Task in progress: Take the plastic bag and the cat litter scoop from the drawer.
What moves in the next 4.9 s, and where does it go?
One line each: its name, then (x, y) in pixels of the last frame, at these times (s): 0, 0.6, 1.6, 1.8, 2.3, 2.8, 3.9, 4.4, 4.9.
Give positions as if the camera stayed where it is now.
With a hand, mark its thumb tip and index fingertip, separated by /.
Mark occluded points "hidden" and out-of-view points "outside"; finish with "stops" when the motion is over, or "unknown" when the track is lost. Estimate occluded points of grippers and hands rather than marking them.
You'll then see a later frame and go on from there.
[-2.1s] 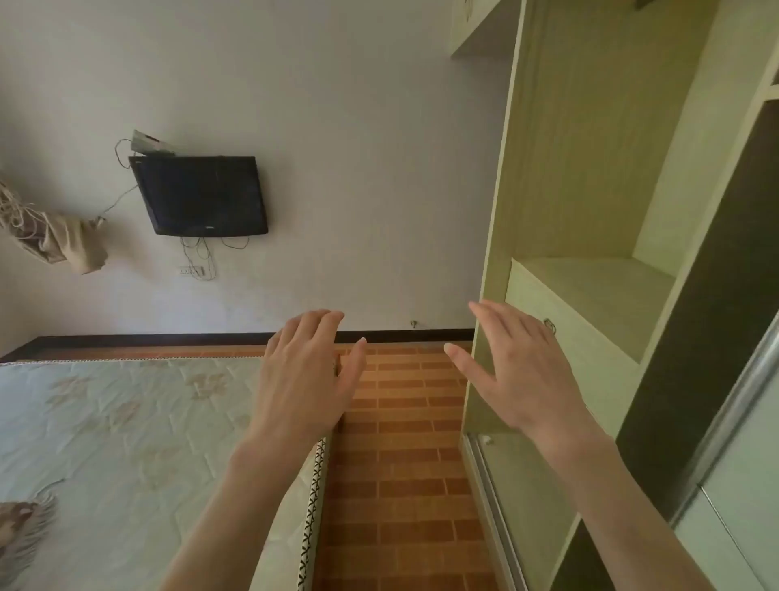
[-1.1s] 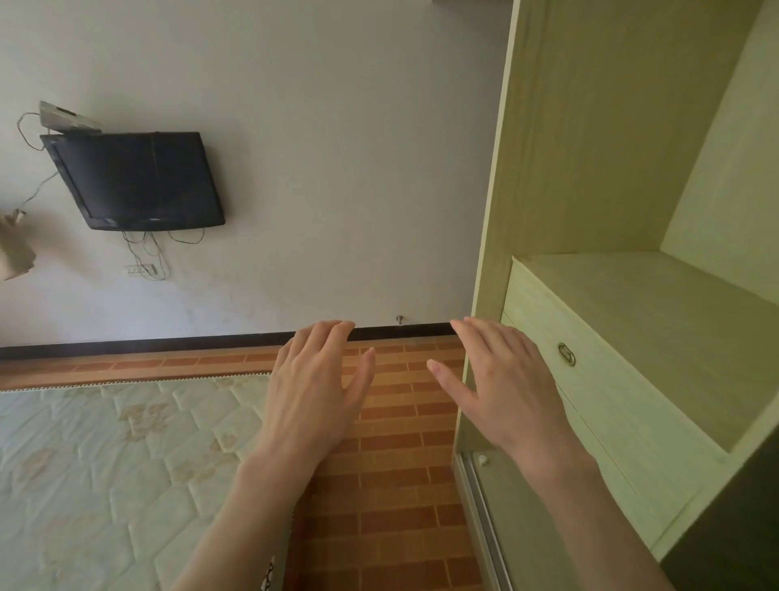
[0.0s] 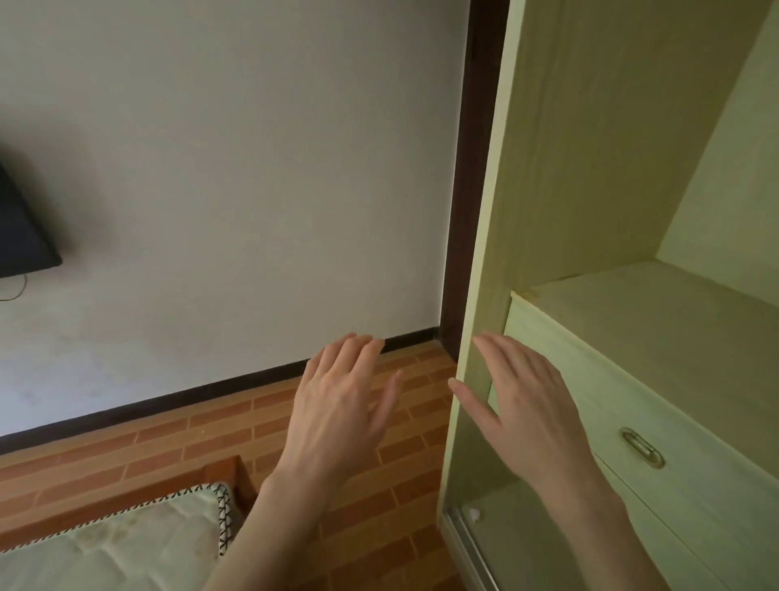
pale wooden drawer with metal handle: (643, 448) (643, 448) (643, 448) (643, 448) (643, 448) (646, 451) (597, 443) (543, 485) (543, 485)
left hand: (400, 372)/(382, 343) (486, 330)/(479, 314) (572, 358)/(578, 342) (570, 374)/(580, 358) (584, 388)/(597, 370) (588, 395)/(602, 373) (571, 407)/(587, 388) (563, 410)/(577, 393) (538, 421)/(553, 401)
right hand: (453, 382)/(474, 339) (525, 341)/(551, 326) (600, 394)/(646, 400) (587, 409)/(636, 417) (620, 438)/(649, 461) (641, 450)/(636, 451) (612, 468)/(603, 476) (633, 479)/(680, 484) (600, 493)/(647, 501)

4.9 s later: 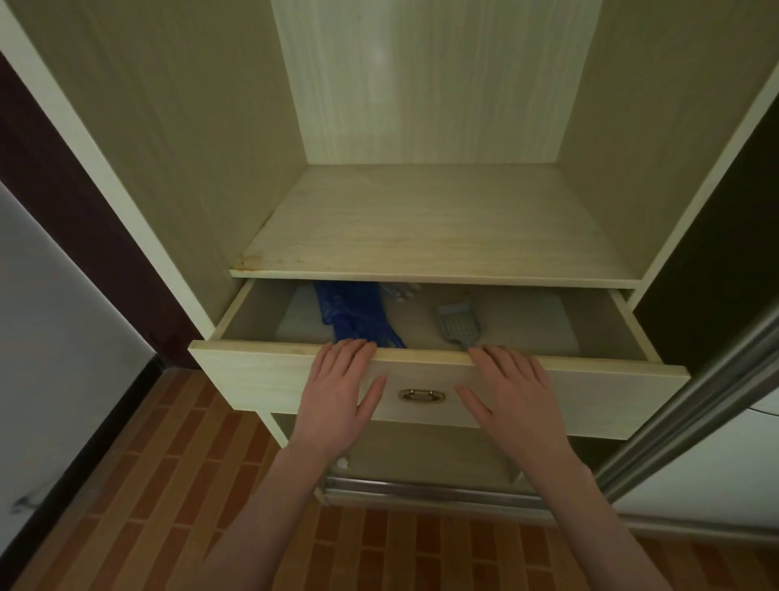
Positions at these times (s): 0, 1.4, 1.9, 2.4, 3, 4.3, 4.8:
blue plastic bag: (355, 313) (355, 313) (355, 313) (333, 320) (327, 314) (328, 312) (310, 308)
light blue slotted litter scoop: (459, 324) (459, 324) (459, 324) (459, 324) (464, 356) (434, 342) (399, 322)
left hand: (379, 375)/(371, 346) (359, 365)/(357, 368) (386, 366)/(374, 385) (402, 404)/(385, 407) (375, 387)/(374, 382) (322, 358)/(311, 330) (293, 352)/(286, 353)
right hand: (462, 383)/(476, 355) (465, 399)/(481, 383) (453, 350)/(465, 344) (448, 348)/(464, 345) (464, 377)/(472, 372) (446, 345)/(454, 350) (417, 327)/(424, 341)

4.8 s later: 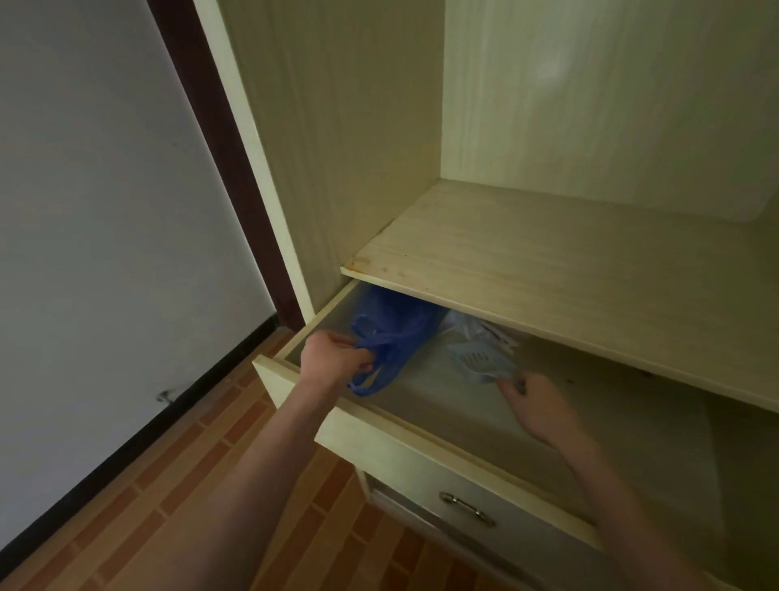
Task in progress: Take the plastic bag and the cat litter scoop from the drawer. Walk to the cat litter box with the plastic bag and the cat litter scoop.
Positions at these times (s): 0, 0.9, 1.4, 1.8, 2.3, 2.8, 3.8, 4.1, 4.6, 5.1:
blue plastic bag: (392, 331) (270, 337) (92, 380) (16, 426) outside outside outside outside outside outside
light blue slotted litter scoop: (484, 362) (368, 296) (188, 305) (115, 328) (75, 344) outside outside outside outside outside
left hand: (367, 364)/(361, 363) (143, 297)/(124, 315) outside outside outside outside outside outside outside outside
right hand: (500, 378)/(505, 396) (374, 317)/(382, 325) (178, 331)/(197, 338) (98, 352)/(117, 363) (71, 348)/(76, 361) outside outside outside outside outside

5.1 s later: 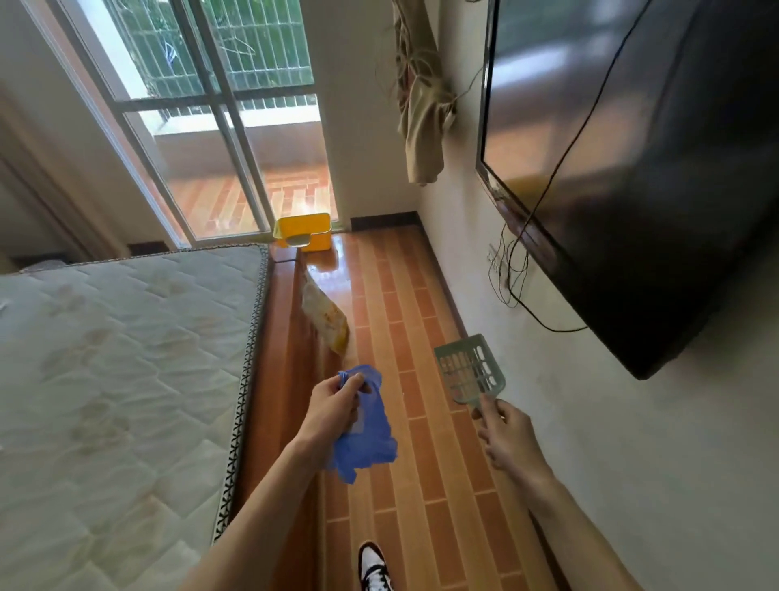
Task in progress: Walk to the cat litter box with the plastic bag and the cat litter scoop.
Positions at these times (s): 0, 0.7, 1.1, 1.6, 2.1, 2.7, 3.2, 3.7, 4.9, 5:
blue plastic bag: (368, 433) (334, 289) (342, 241) (341, 209) (332, 186) (324, 163) (320, 150) (308, 146) (274, 176) (276, 183)
light blue slotted litter scoop: (470, 372) (394, 248) (386, 206) (377, 177) (356, 158) (345, 141) (337, 133) (316, 128) (281, 164) (284, 171)
left hand: (363, 377)/(366, 395) (327, 257)/(325, 268) (328, 219)/(333, 228) (329, 191)/(332, 202) (316, 174)/(321, 177) (313, 155)/(317, 158) (310, 145)/(314, 146) (298, 140)/(302, 142) (284, 178)/(288, 177) (287, 183)/(290, 182)
right hand: (482, 394)/(469, 412) (401, 259)/(393, 274) (391, 215)/(384, 227) (383, 183)/(378, 194) (361, 164)/(357, 172) (347, 146)/(346, 155) (341, 137)/(341, 145) (321, 130)/(322, 137) (283, 168)/(283, 169) (284, 175)/(287, 177)

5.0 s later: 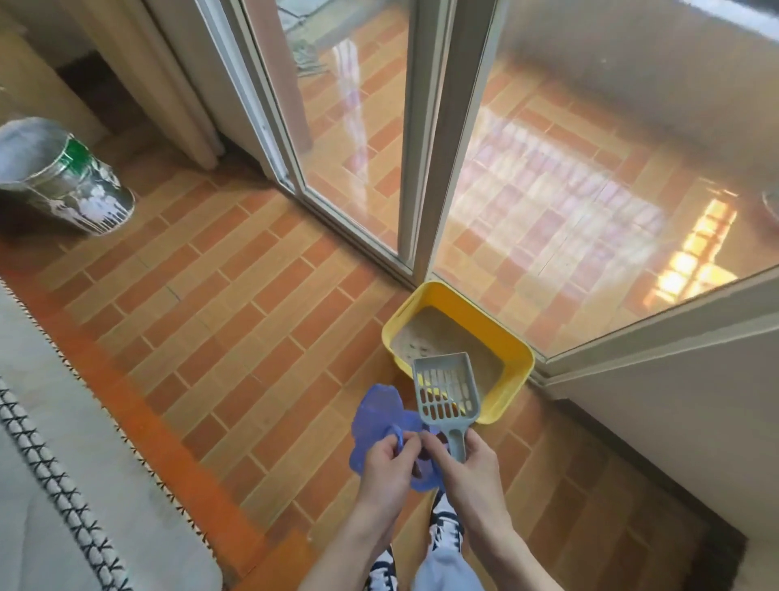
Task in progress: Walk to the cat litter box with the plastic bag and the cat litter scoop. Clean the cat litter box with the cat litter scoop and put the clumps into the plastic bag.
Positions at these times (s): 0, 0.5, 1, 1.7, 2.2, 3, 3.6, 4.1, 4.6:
blue plastic bag: (379, 422) (413, 419) (411, 416) (414, 421) (412, 413) (393, 413) (399, 417) stops
light blue slotted litter scoop: (447, 391) (453, 377) (492, 370) (490, 390) (423, 363) (403, 355) (427, 355) (413, 372) (415, 379)
left hand: (418, 439)/(427, 458) (409, 414)/(420, 421) (340, 409)/(354, 422) (349, 404)/(354, 421) (373, 377)/(372, 389) (355, 349)/(362, 367) (367, 347)/(373, 359) (376, 348)/(386, 359) (374, 351)/(383, 340)
right hand: (424, 432)/(431, 434) (450, 406)/(447, 417) (489, 397)/(497, 413) (488, 416)/(495, 432) (429, 395)/(436, 385) (411, 371)/(417, 374) (426, 377)/(438, 372) (418, 390)/(410, 391) (417, 396)/(415, 395)

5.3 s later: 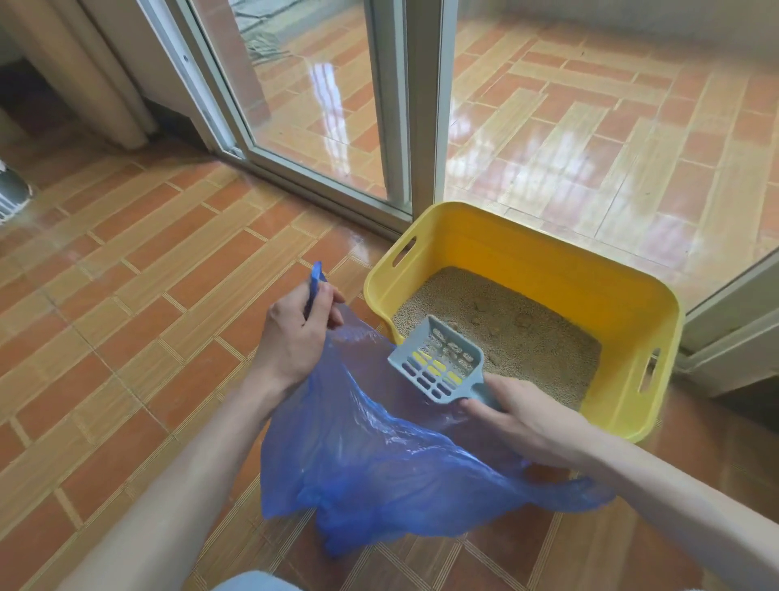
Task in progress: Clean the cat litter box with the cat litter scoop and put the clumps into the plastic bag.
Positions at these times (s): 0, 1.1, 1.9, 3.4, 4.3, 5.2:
blue plastic bag: (383, 463) (413, 424) (400, 426) (405, 428) (399, 429) (383, 432)
light blue slotted litter scoop: (438, 362) (504, 326) (476, 314) (478, 304) (439, 364) (398, 413)
small gray litter clump: hidden hidden hidden (467, 302) (428, 367) hidden
left hand: (323, 284)/(341, 303) (375, 272)/(379, 292) (380, 286)/(394, 304) (380, 281)/(387, 299) (368, 286)/(378, 276) (382, 303)/(400, 282)
right hand: (460, 397)/(473, 406) (522, 336)/(546, 347) (491, 322)/(503, 329) (492, 317)/(495, 338) (473, 368)/(501, 385) (420, 428)/(427, 421)

